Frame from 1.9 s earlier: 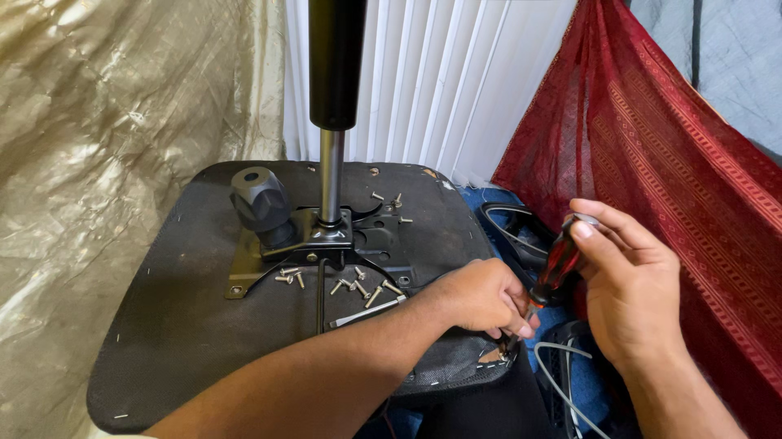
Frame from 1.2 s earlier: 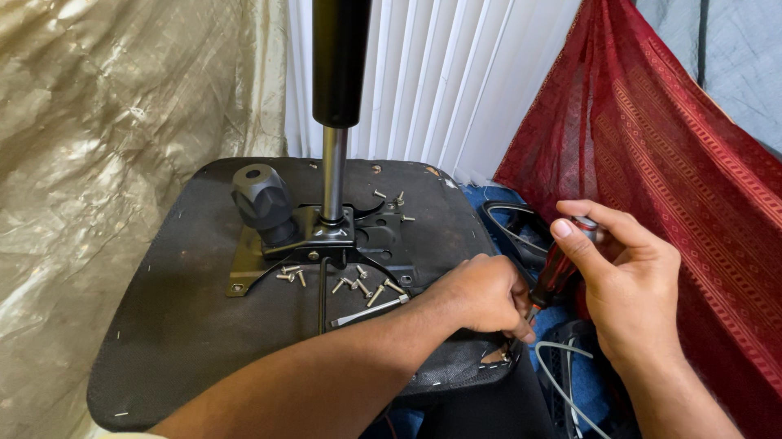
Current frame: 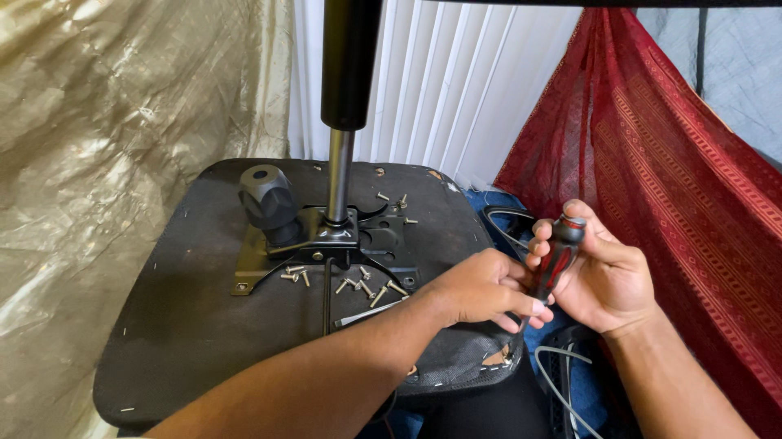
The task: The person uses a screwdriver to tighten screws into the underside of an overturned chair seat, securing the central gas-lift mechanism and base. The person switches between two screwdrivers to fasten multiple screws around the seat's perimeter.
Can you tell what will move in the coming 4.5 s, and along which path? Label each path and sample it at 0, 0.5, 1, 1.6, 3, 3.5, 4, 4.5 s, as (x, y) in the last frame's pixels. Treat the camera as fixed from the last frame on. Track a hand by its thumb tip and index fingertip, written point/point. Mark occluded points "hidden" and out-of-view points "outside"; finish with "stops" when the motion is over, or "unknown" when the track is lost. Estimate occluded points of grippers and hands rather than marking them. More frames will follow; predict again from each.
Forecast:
red and black handled screwdriver: (545, 285) (530, 277) (525, 280) (525, 278) (508, 242) (402, 198) (217, 325) (266, 315)
black handled flathead screwdriver: (402, 302) (402, 302) (402, 302) (402, 302) (402, 302) (396, 307) (432, 279) (450, 267)
left hand: (542, 309)/(547, 302) (541, 302)/(514, 296) (538, 309)/(511, 293) (523, 294)/(541, 279) (520, 255)/(522, 247) (416, 217)/(413, 215) (227, 351)/(241, 313) (298, 280)/(299, 257)
right hand: (592, 228)/(574, 210) (534, 214)/(528, 200) (518, 227)/(516, 200) (548, 226)/(530, 200) (533, 262)/(516, 235) (453, 301)/(443, 265) (499, 267)/(499, 238) (519, 241)/(526, 201)

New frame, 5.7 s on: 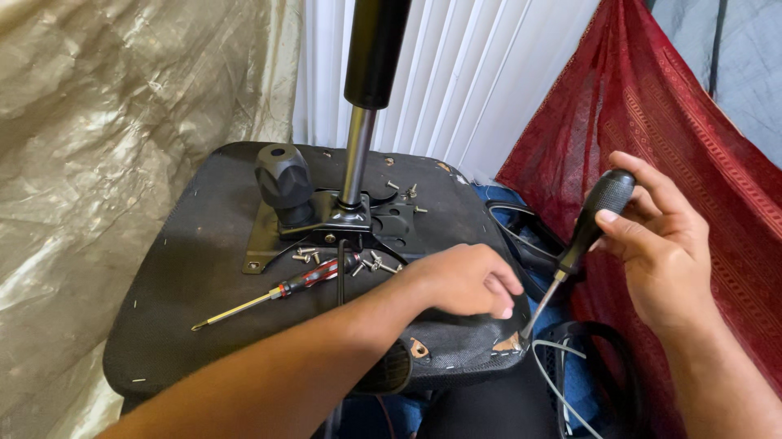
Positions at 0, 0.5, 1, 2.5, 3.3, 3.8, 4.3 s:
black handled flathead screwdriver: (569, 261) (575, 275) (572, 282) (572, 282) (566, 285) stops
left hand: (501, 316)/(514, 292) (531, 324)/(536, 322) (535, 328)/(538, 327) (524, 328)/(536, 314) (536, 328)/(550, 322) (533, 332)/(541, 319) (513, 342)/(535, 336)
right hand: (603, 218)/(614, 160) (599, 235)/(630, 180) (589, 246)/(625, 190) (581, 250)/(617, 195) (613, 243)/(612, 203) (606, 235)/(600, 208) (608, 233)/(613, 217)

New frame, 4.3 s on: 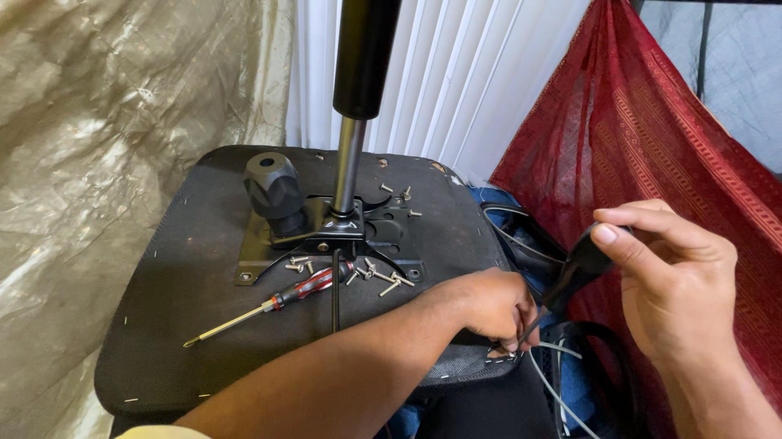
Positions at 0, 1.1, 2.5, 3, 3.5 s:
left hand: (510, 349)/(531, 342) (516, 344)/(530, 335) (529, 334)/(546, 323) (543, 337)/(544, 321) (533, 335)/(541, 321)
right hand: (602, 238)/(606, 222) (649, 245)/(624, 196) (666, 228)/(625, 210) (611, 221)/(605, 179) (586, 227)/(581, 189)

